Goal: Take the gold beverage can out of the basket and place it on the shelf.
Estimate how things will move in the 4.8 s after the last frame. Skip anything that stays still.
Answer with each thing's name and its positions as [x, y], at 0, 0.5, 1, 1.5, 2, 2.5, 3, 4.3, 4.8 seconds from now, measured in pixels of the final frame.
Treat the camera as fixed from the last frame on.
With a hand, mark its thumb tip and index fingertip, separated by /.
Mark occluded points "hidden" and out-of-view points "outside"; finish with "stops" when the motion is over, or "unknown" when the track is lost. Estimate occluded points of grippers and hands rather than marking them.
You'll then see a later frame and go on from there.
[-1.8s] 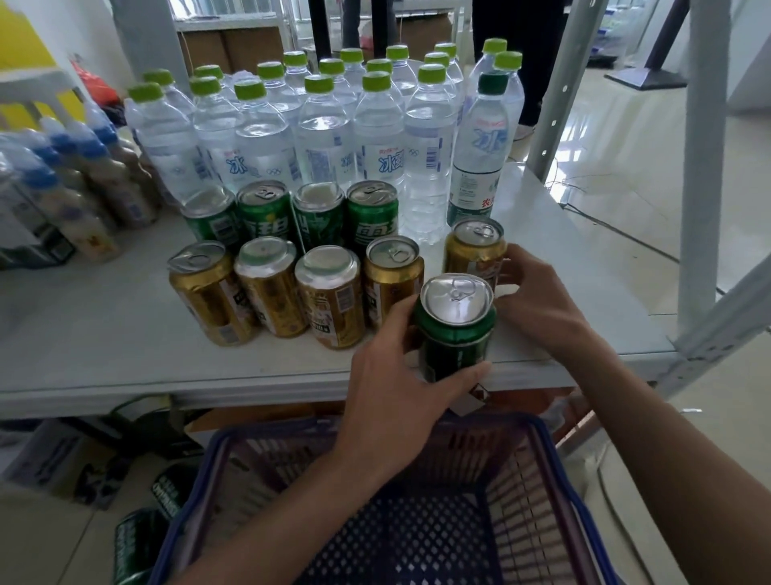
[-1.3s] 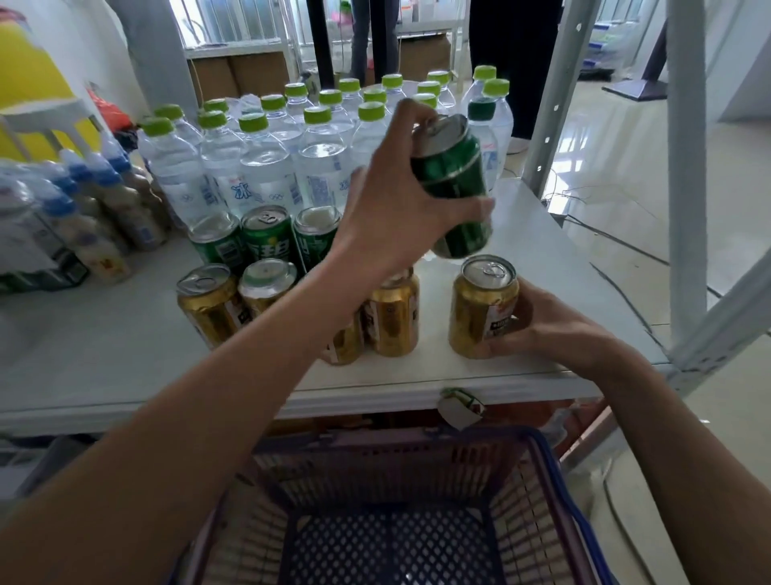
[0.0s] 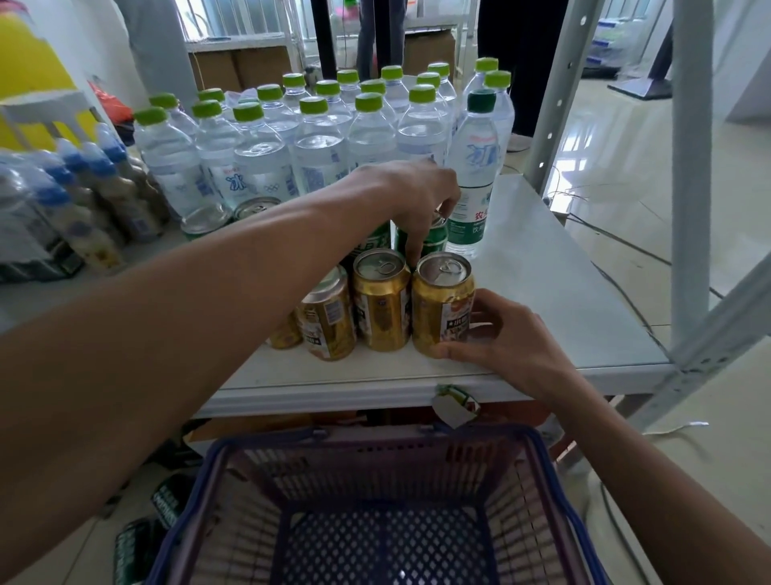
gold beverage can: [442, 304] [443, 306] [419, 306] [387, 294] [334, 270] stops
gold beverage can: [325, 316] [325, 316] [325, 316] [325, 316] [325, 316] [315, 305] [284, 290] [315, 305] [310, 293]
gold beverage can: [284, 334] [284, 334] [284, 334] [284, 334] [284, 334] [284, 334] [284, 334] [273, 318] [226, 318]
left hand: [419, 264]/[439, 213] [426, 257]/[448, 213] [181, 282]/[149, 285] [222, 318]/[203, 287] [279, 311]/[265, 255] [257, 313]/[237, 250] [312, 345]/[283, 265] [255, 332]/[288, 268] [192, 333]/[180, 280]
right hand: [432, 351]/[445, 306] [433, 353]/[448, 308] [393, 357]/[447, 307] [374, 335]/[452, 298] [322, 336]/[349, 261] [323, 341]/[334, 293] [264, 306]/[331, 264] [310, 348]/[353, 363] [220, 332]/[231, 330]

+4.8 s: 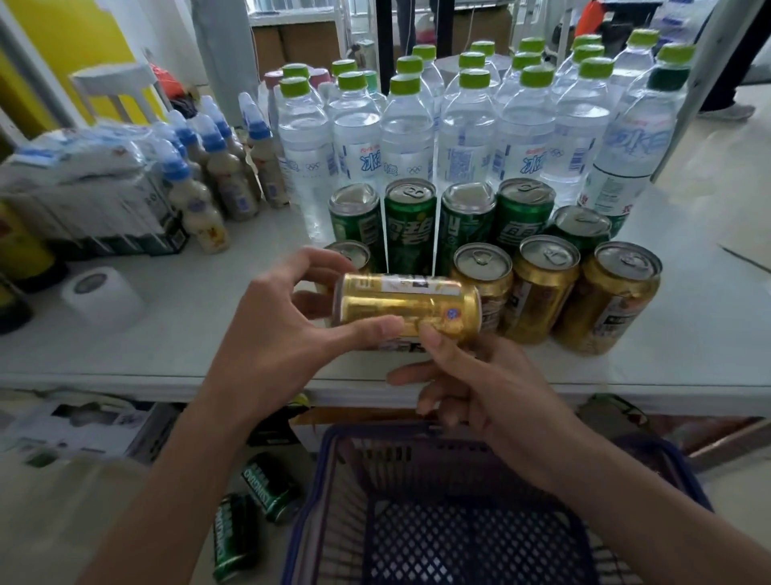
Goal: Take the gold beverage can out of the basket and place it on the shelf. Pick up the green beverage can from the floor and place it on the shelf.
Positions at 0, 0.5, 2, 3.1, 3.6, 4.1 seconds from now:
gold beverage can: [406, 310] [416, 316] [408, 285] stops
left hand: [401, 327]/[362, 267] [422, 361]/[382, 351] [405, 322]/[350, 273] [416, 288]/[426, 245] [344, 365]/[344, 365] [241, 461]/[217, 468]
right hand: [426, 328]/[406, 323] [416, 353]/[440, 285] [574, 334]/[617, 298] [567, 299]/[562, 249] [460, 376]/[462, 362] [263, 477]/[267, 479]

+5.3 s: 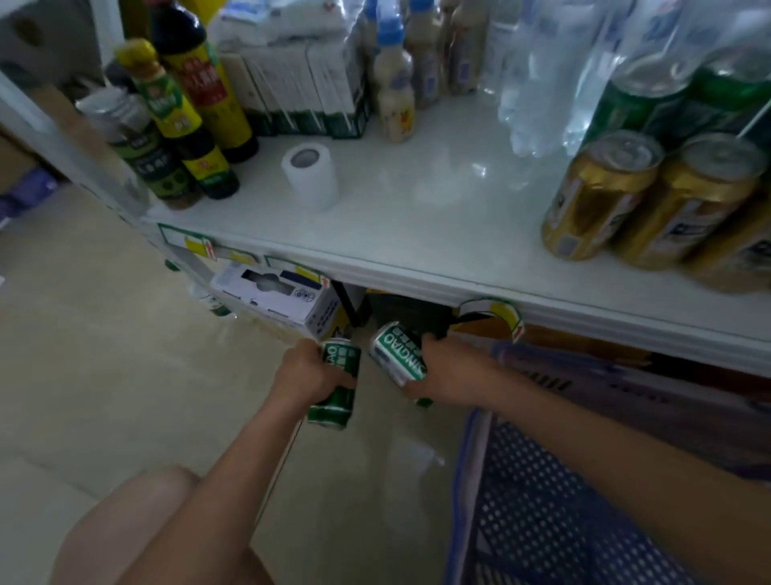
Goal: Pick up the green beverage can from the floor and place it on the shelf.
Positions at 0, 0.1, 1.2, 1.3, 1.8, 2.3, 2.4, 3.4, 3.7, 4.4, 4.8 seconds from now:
green Tsingtao can: [334, 384] [336, 386] outside outside outside outside outside outside outside hidden hidden
green Tsingtao can: [402, 359] [420, 365] outside outside outside outside stops
left hand: [356, 383]/[329, 366] [358, 390]/[340, 363] outside outside outside outside outside outside outside outside outside
right hand: [403, 390]/[418, 359] [418, 399]/[432, 360] outside outside outside outside outside outside outside outside outside

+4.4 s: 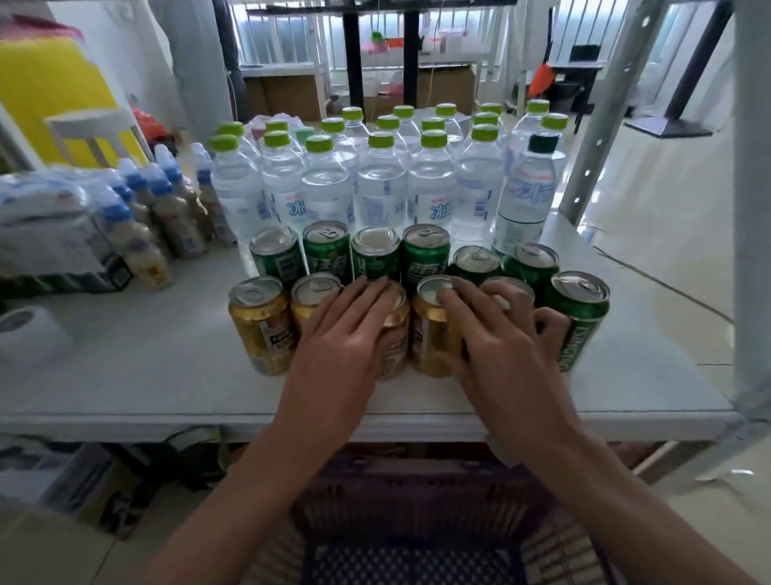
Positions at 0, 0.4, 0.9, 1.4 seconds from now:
left hand: [395, 332]/[387, 288] [384, 338]/[375, 286] [360, 345]/[354, 295] [304, 316]/[300, 283]
right hand: [444, 352]/[447, 296] [466, 337]/[463, 284] [487, 354]/[487, 293] [558, 320]/[550, 281]

